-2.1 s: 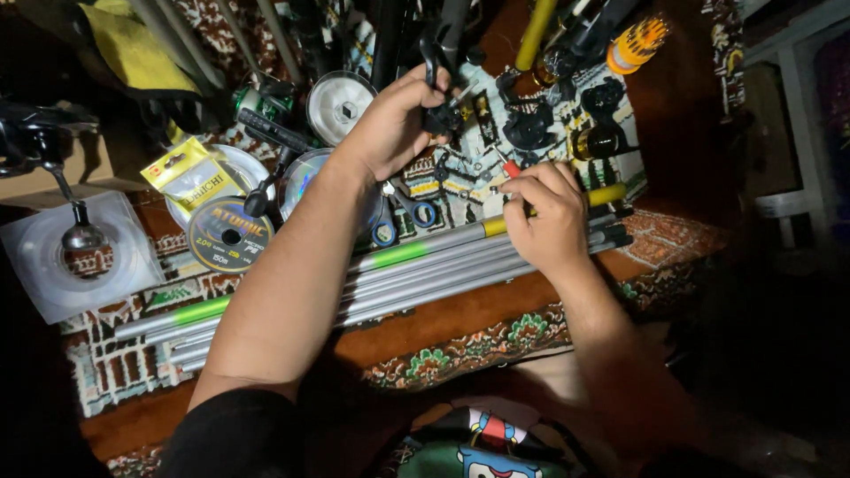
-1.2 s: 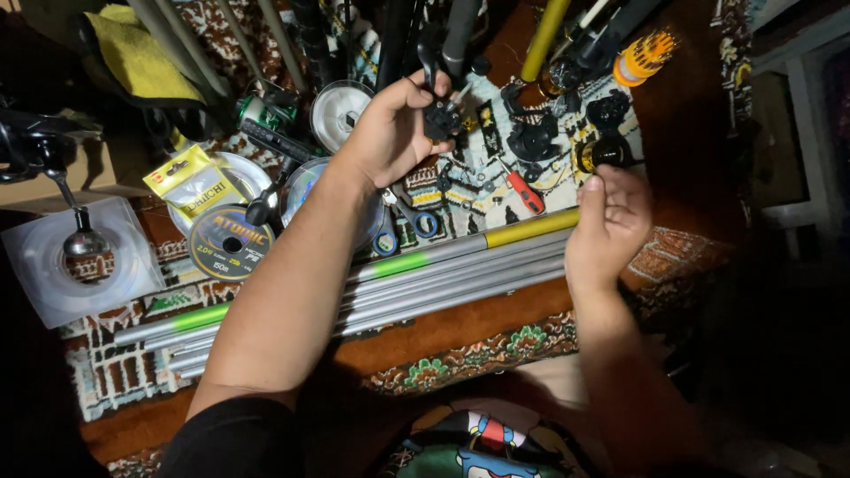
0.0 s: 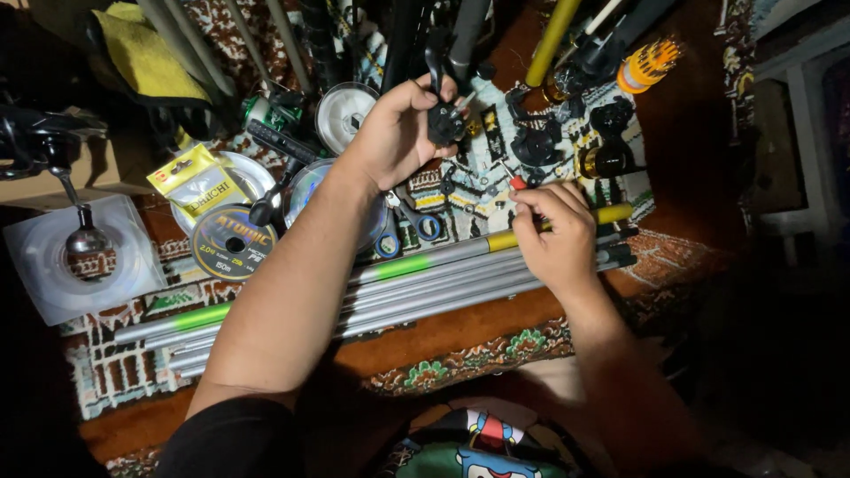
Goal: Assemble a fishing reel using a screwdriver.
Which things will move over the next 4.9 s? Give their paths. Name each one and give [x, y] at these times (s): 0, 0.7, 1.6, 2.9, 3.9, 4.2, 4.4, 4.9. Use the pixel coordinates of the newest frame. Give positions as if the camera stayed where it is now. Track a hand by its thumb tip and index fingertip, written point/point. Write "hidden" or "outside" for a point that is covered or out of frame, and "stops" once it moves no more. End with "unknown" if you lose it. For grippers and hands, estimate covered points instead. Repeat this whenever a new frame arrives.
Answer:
black fishing reel body: [445, 123] [443, 123] [444, 125] [451, 140] [450, 144] [451, 144] [452, 137] [452, 136]
left hand: [428, 103]/[443, 97] [429, 103]/[442, 96] [432, 98]/[450, 92] [447, 86]/[466, 124] [457, 90]/[460, 122] [462, 131]/[461, 123] [462, 149]/[456, 123] [463, 152]/[455, 123]
right hand: [523, 208]/[513, 198] [476, 247]/[476, 217] [472, 176]/[471, 179] [469, 166]/[470, 160] [466, 163]/[474, 157] [463, 163]/[473, 156] [467, 161]/[476, 156] [469, 159]/[479, 156]

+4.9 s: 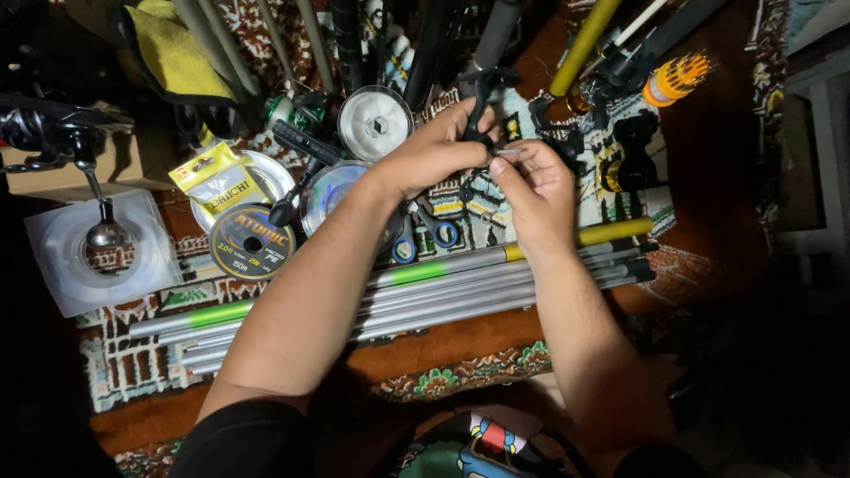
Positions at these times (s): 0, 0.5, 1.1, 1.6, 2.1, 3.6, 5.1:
red-handled screwdriver: hidden [540, 197] [552, 204] [546, 147] [530, 136] [522, 135] [517, 140]
left hand: [487, 159]/[481, 130] [483, 149]/[477, 122] [480, 142]/[479, 112] [478, 145]/[476, 117] [476, 143]/[478, 121] [466, 134]/[481, 119] [460, 104]/[473, 118]
right hand: [492, 165]/[502, 163] [597, 155]/[570, 158] [546, 220]/[559, 208] [554, 149]/[543, 137] [533, 148]/[531, 127] [532, 135]/[565, 126] [534, 130]/[566, 128]

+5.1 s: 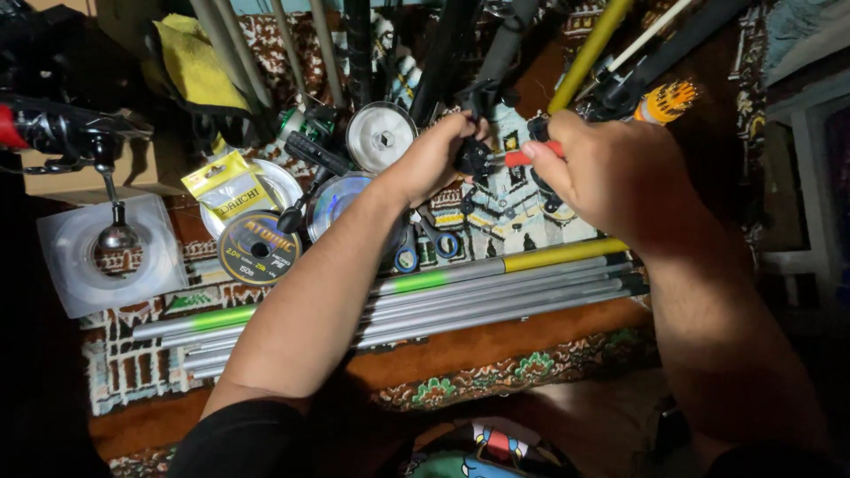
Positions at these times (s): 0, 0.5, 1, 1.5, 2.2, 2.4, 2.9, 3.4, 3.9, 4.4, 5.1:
red-handled screwdriver: [523, 157] [531, 153] [536, 154] [545, 158] [538, 167] [537, 163] [533, 163] [532, 164] [532, 166] [533, 163] [528, 178]
left hand: [468, 123]/[481, 137] [474, 124]/[490, 140] [482, 127]/[499, 136] [481, 123]/[484, 137] [486, 130]/[493, 145] [484, 126]/[490, 144] [484, 127]/[489, 140] [482, 128]/[490, 141] [483, 126]/[491, 140] [484, 126]/[491, 141] [491, 133]/[497, 149]
right hand: [539, 149]/[569, 147] [550, 169]/[560, 123] [550, 161]/[564, 149] [560, 162]/[575, 168] [554, 162]/[559, 174] [556, 167]/[555, 164] [548, 177]/[557, 162] [544, 171]/[557, 166] [548, 167]/[563, 180] [542, 179]/[551, 163] [541, 167]/[549, 193]

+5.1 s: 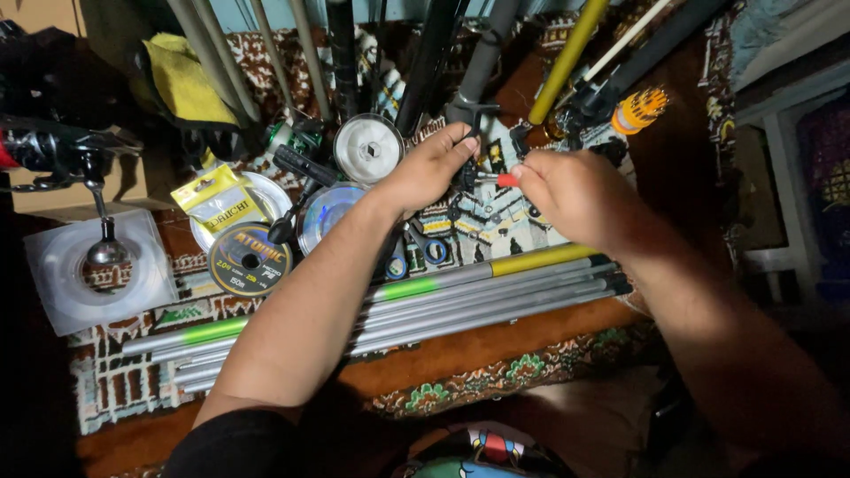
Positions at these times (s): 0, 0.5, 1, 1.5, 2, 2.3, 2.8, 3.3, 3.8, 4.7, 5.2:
black fishing reel body: [465, 174] [463, 174] [466, 174] [468, 163] [466, 155] [468, 158] [468, 156] [465, 152] [464, 149] [454, 154] [448, 158]
red-handled screwdriver: [509, 181] [511, 185] [514, 191] [548, 184] [542, 225] [543, 223] [543, 224] [544, 222] [549, 222] [565, 227] [555, 222]
left hand: [471, 139]/[478, 154] [474, 138]/[480, 153] [476, 139]/[482, 156] [467, 130]/[478, 144] [484, 152]/[479, 131] [484, 156]/[486, 136] [480, 157]/[487, 131] [483, 160]/[483, 129] [483, 156]/[480, 126] [458, 103]/[478, 123] [450, 100]/[480, 127]
right hand: [520, 170]/[530, 195] [516, 195]/[523, 189] [513, 199]/[520, 202] [550, 191]/[542, 192] [533, 228]/[542, 217] [534, 226]/[545, 216] [533, 228]/[543, 216] [535, 227]/[543, 216] [541, 226]/[547, 216] [560, 229]/[575, 224] [549, 230]/[556, 212]

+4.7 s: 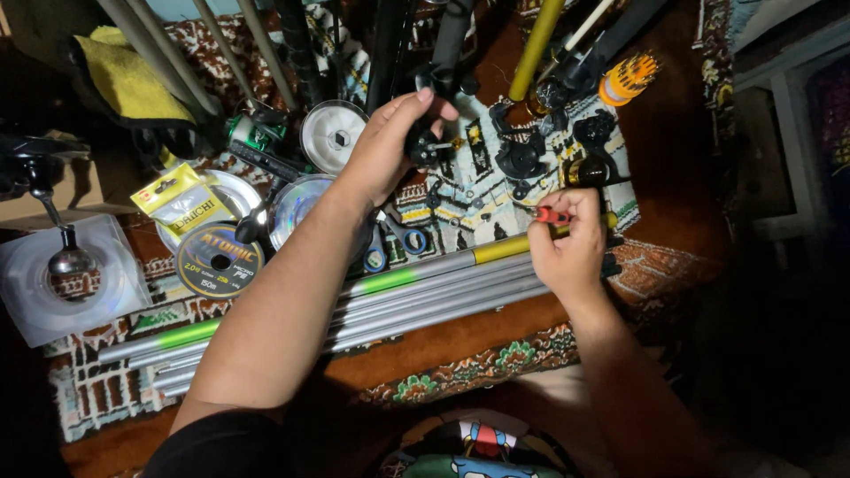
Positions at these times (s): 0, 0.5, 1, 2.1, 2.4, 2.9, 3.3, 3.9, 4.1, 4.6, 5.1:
black fishing reel body: [425, 145] [418, 150] [407, 154] [429, 148] [428, 144] [412, 122] [399, 101] [337, 73] [271, 57] [381, 81] [392, 80]
red-handled screwdriver: [549, 215] [538, 210] [526, 216] [510, 209] stops
black reel rotor: [519, 155] [519, 155] [519, 155] [519, 155] [512, 156] outside outside outside outside outside outside
left hand: [425, 91]/[449, 111] [414, 88]/[450, 115] [394, 75]/[454, 122] [416, 90]/[451, 108] [410, 89]/[452, 97] [412, 101]/[427, 104] [363, 77]/[379, 65] [304, 60]/[306, 22] [232, 63]/[217, 33] [391, 94]/[361, 50] [399, 94]/[377, 57]
right hand: [543, 217]/[557, 212] [530, 220]/[537, 201] [519, 218]/[521, 206] [505, 204]/[530, 158] [510, 176]/[526, 144] [520, 83]/[525, 35] [482, 69]/[462, 46] [520, 42]/[500, 40] [577, 31]/[553, 34] [496, 63]/[485, 57] [484, 76]/[454, 40]

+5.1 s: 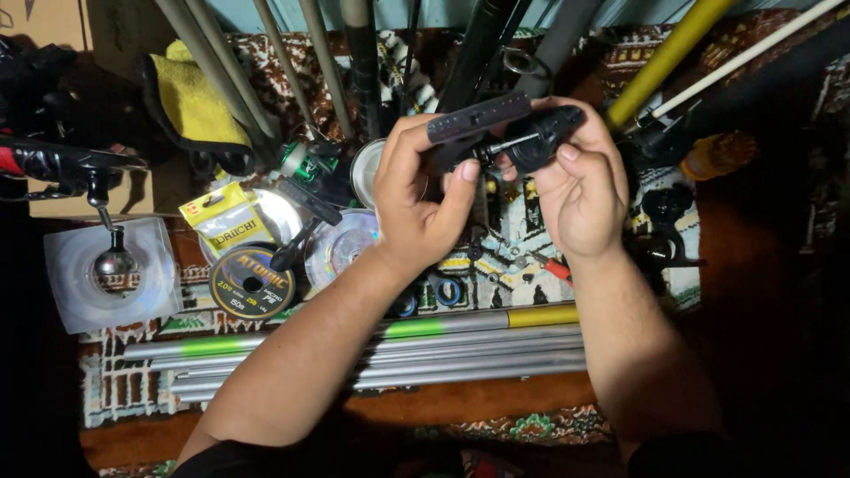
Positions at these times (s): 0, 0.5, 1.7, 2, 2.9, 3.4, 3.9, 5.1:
black fishing reel body: [465, 151] [467, 156] [472, 137] [466, 168] [468, 173] [467, 171] [465, 170] [450, 161]
black reel rotor: [539, 138] [541, 134] [512, 139] [496, 180] [494, 183] [497, 182] [499, 182] [469, 166]
left hand: [470, 165]/[454, 127] [484, 170]/[468, 137] [458, 141]/[471, 111] [445, 141]/[495, 132] [439, 140]/[499, 141] [438, 140]/[491, 139] [438, 139]/[492, 141] [417, 128]/[486, 125]
right hand: [566, 154]/[539, 107] [569, 145]/[542, 110] [514, 161]/[521, 125] [464, 196]/[500, 149] [458, 191]/[502, 152] [456, 190]/[505, 152] [458, 189]/[500, 149] [468, 192]/[481, 135]

